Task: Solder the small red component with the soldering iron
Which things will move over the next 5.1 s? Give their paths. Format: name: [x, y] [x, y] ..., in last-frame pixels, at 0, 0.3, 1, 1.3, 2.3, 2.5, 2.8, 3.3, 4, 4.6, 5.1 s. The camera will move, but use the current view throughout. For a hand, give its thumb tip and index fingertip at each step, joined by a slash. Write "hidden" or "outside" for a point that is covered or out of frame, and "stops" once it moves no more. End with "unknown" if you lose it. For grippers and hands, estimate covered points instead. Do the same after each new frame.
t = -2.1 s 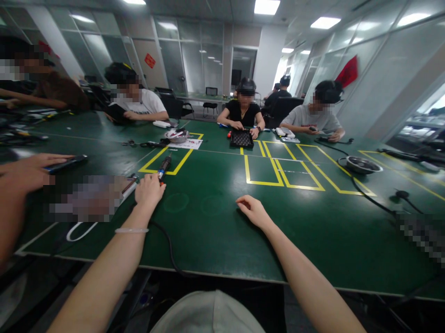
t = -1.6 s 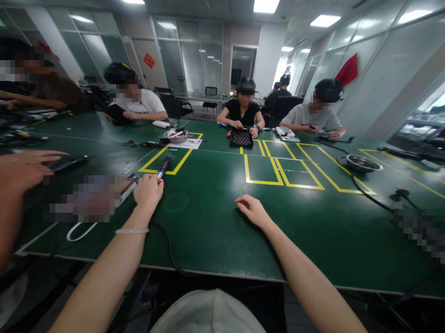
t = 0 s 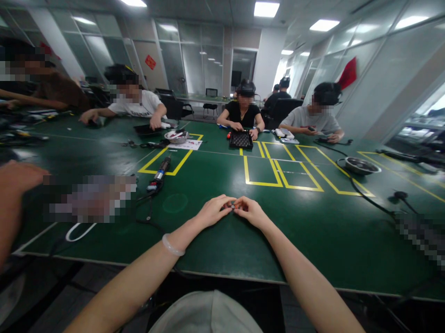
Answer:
black corded soldering iron with blue label: [159, 176] [159, 176] [159, 176] [158, 174] [215, 183] [230, 189] [233, 190] [233, 191] [234, 190] [230, 189] [191, 178]
left hand: [232, 209]/[238, 202] [232, 209]/[237, 203] [175, 181]/[167, 173] [166, 185]/[156, 180] [214, 200]/[212, 186] [228, 207]/[228, 189] [231, 210]/[231, 191] [232, 209]/[231, 191] [234, 207]/[231, 192] [228, 204]/[229, 189] [190, 190]/[189, 178]
right hand: [235, 211]/[234, 207] [235, 211]/[234, 207] [236, 209]/[236, 206] [237, 209]/[236, 205] [236, 209]/[236, 205] [237, 208]/[237, 205] [237, 208]/[238, 205] [235, 208]/[237, 205] [237, 204]/[232, 205] [241, 201]/[238, 200] [241, 203]/[238, 202]

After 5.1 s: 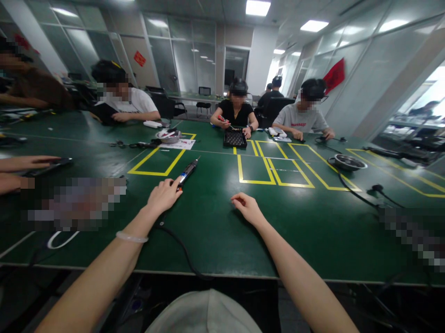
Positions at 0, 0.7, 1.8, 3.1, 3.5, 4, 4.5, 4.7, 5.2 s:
black corded soldering iron with blue label: [182, 179] [159, 176] [156, 179] [156, 179] [156, 179] [158, 177] [174, 179] [194, 182] [226, 193]
small red component: hidden [157, 187] [222, 198] [227, 202] stops
left hand: [182, 191]/[181, 178] [159, 191]/[154, 188] [222, 199]/[223, 196] [228, 206]/[229, 202] [222, 198]/[223, 196] [162, 189]/[151, 185] [178, 193]/[169, 187] [196, 196]/[189, 189] [224, 210]/[219, 200]

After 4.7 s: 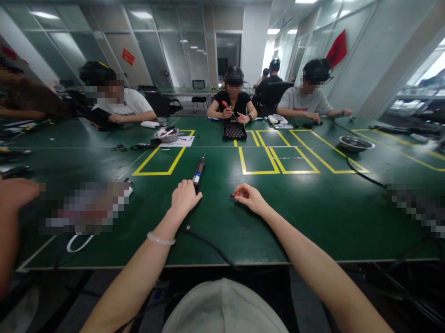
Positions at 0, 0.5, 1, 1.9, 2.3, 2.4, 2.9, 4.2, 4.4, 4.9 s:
black corded soldering iron with blue label: [197, 178] [231, 186] [234, 186] [235, 187] [235, 186] [235, 187] [202, 180] [157, 177] stops
small red component: [232, 195] [234, 196] [234, 197] [232, 199] [232, 196] [232, 196] hidden [184, 179] [223, 183] [233, 192]
left hand: [201, 192]/[193, 186] [229, 202]/[223, 194] [230, 203]/[226, 194] [232, 203]/[228, 188] [232, 200]/[228, 186] [232, 200]/[227, 185] [200, 191]/[195, 179] [185, 183]/[184, 181] [222, 188]/[224, 184] [233, 196]/[238, 188]
right hand: [235, 198]/[236, 193] [234, 200]/[237, 197] [233, 204]/[233, 201] [235, 202]/[231, 201] [236, 200]/[231, 195] [237, 199]/[232, 195] [238, 198]/[234, 196] [235, 199]/[233, 199] [236, 196]/[234, 197] [234, 194]/[236, 195]

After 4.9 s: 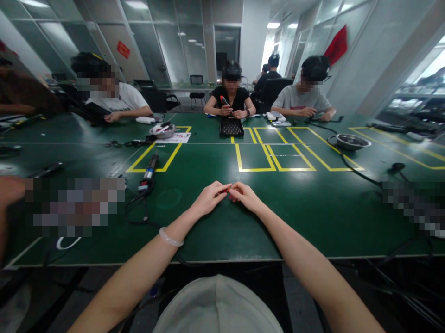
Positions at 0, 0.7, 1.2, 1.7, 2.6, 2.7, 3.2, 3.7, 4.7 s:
black corded soldering iron with blue label: [149, 174] [149, 174] [149, 174] [153, 173] [220, 179] stops
left hand: [227, 193]/[233, 186] [227, 196]/[234, 188] [165, 180]/[151, 172] [164, 187]/[151, 183] [225, 198]/[220, 183] [225, 198]/[220, 183] [224, 198]/[219, 183] [225, 199]/[220, 181] [225, 194]/[220, 180]

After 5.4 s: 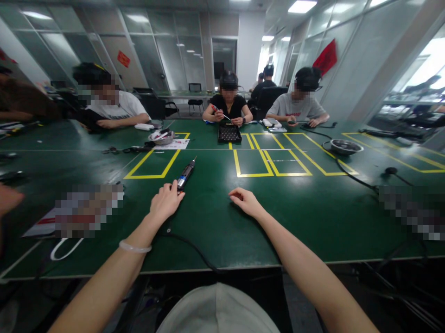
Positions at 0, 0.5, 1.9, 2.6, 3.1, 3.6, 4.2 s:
black corded soldering iron with blue label: [182, 180] [150, 179] [149, 181] [149, 181] [149, 181] [148, 180] [171, 181]
small red component: hidden hidden [216, 190] [228, 199] [226, 197] [226, 199] [224, 200]
left hand: [184, 192]/[177, 182] [156, 189]/[148, 183] [216, 194]/[218, 189] [228, 199]/[227, 198] [226, 199]/[225, 197] [158, 190]/[147, 186] [180, 193]/[170, 188]

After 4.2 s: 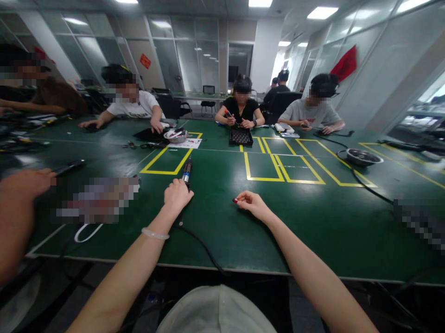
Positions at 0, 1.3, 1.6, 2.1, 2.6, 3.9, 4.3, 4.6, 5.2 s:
black corded soldering iron with blue label: [186, 178] [232, 185] [233, 185] [236, 186] [235, 186] [173, 177] [166, 176] stops
left hand: [192, 190]/[183, 185] [233, 202]/[230, 188] [233, 202]/[229, 187] [234, 204]/[232, 189] [235, 201]/[232, 190] [175, 186]/[170, 178] [168, 185]/[162, 178] [168, 188]/[162, 182] [167, 181]/[164, 180]

